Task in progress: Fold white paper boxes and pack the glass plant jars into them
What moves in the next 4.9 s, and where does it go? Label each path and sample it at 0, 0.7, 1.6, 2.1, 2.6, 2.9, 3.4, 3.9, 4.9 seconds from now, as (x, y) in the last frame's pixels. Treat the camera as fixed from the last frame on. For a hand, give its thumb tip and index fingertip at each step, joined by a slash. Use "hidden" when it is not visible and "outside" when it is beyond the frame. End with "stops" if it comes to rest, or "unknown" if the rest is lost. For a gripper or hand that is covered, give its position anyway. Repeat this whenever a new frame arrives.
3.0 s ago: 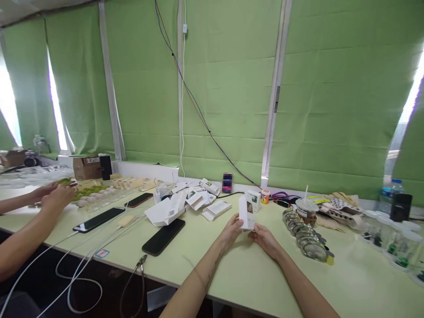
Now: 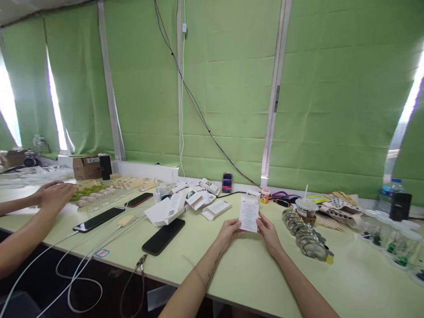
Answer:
white paper box with plant picture: (249, 215) (249, 214) (249, 214) (249, 214) (249, 217) (248, 217) (249, 216) (248, 222) (249, 225)
left hand: (243, 221)/(246, 220) (243, 221)/(246, 220) (243, 221)/(246, 219) (243, 221)/(245, 220) (245, 223)/(247, 216) (249, 229)/(246, 217) (248, 230)/(241, 217) (245, 224)/(242, 218) (243, 226)/(241, 207)
right hand: (257, 219)/(257, 208) (257, 219)/(257, 208) (257, 219)/(256, 208) (257, 219)/(257, 209) (255, 221)/(250, 213) (251, 225)/(248, 213) (257, 219)/(253, 212) (253, 223)/(251, 214) (265, 214)/(257, 218)

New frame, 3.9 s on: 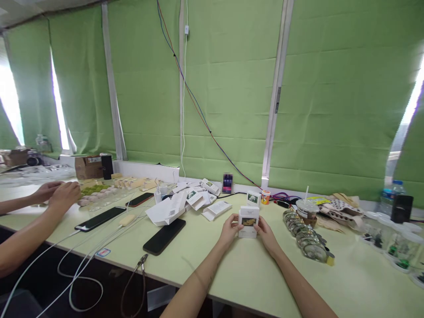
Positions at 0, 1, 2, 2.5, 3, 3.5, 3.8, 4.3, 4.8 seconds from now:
white paper box with plant picture: (248, 223) (249, 226) (249, 230) (251, 231) (251, 232) (250, 232) (249, 230) stops
left hand: (245, 225)/(243, 218) (244, 227)/(242, 208) (246, 222)/(241, 216) (247, 224)/(242, 214) (245, 223)/(246, 214) (248, 224)/(246, 216) (249, 227)/(246, 218) (230, 211)/(229, 203) (177, 219)/(175, 212)
right hand: (254, 224)/(252, 214) (266, 215)/(258, 219) (253, 225)/(252, 218) (262, 221)/(261, 219) (261, 222)/(259, 227) (257, 223)/(261, 220) (250, 229)/(251, 220) (251, 245)/(250, 224) (278, 217)/(271, 223)

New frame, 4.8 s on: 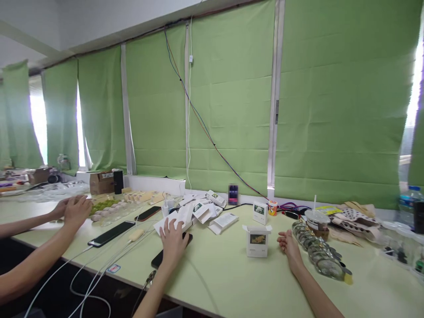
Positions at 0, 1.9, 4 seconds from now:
plain white cardboard insert: (166, 225) (236, 244) (245, 243)
left hand: (185, 232)/(184, 225) (224, 229)/(223, 229) unknown
right hand: (287, 229)/(280, 235) (250, 251)/(248, 255) (250, 254)/(250, 239)

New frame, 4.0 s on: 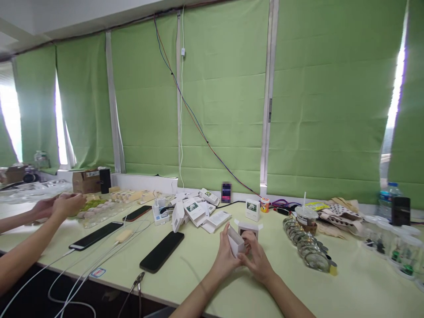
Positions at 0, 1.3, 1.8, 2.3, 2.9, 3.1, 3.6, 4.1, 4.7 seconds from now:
white paper box with plant picture: (248, 233) (248, 233) (248, 233) (248, 233) (251, 244) (249, 246) (250, 247) (251, 249) (254, 244)
plain white cardboard insert: (236, 242) (238, 255) (233, 256) (242, 246) (255, 220) (255, 221) (255, 224) (255, 229) (256, 229)
right hand: (241, 252)/(242, 237) (242, 249)/(238, 233) (238, 254)/(234, 247) (253, 249)/(253, 252) (265, 219)/(266, 220) (266, 222)/(266, 223) (264, 222)/(264, 226) (261, 222)/(264, 227) (258, 222)/(259, 227)

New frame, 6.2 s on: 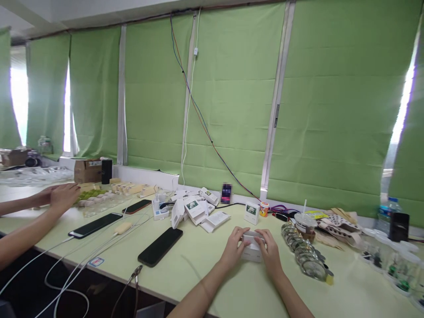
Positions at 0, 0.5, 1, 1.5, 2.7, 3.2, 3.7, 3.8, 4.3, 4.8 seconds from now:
white paper box with plant picture: (251, 250) (252, 249) (251, 250) (251, 250) (250, 250) (248, 247) (249, 242) stops
right hand: (257, 236)/(254, 233) (257, 237)/(257, 229) (255, 239)/(255, 231) (266, 237)/(265, 227) (264, 236)/(259, 231) (270, 238)/(264, 232) (277, 251)/(275, 246) (287, 260)/(286, 253) (317, 264)/(317, 258) (306, 233)/(306, 234)

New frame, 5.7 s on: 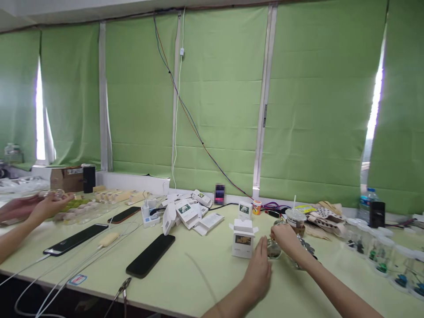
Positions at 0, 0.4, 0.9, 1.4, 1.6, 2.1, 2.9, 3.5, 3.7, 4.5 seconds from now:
round glass plant jar: (274, 249) (274, 261) (278, 266) (278, 264) (277, 264) (278, 266) (275, 269) (280, 272) (280, 275) (282, 278)
small gold jar cap: (319, 271) (319, 271) (320, 267) (331, 278) (333, 279) (334, 281) (336, 286) stops
left hand: (271, 269)/(269, 241) (270, 265)/(273, 251) (287, 287)/(276, 249) (275, 278)/(277, 262) (279, 274)/(275, 260) (276, 266)/(272, 258) (278, 267)/(273, 256) (283, 277)/(279, 261) (284, 278)/(279, 263) (287, 286)/(281, 267)
right hand: (274, 233)/(275, 238) (322, 244)/(316, 239) (320, 263)/(316, 255) (329, 268)/(329, 269) (334, 274)/(330, 274) (315, 286)/(307, 281) (305, 282)/(304, 290) (300, 275)/(295, 271) (300, 274)/(295, 269) (298, 275)/(293, 273)

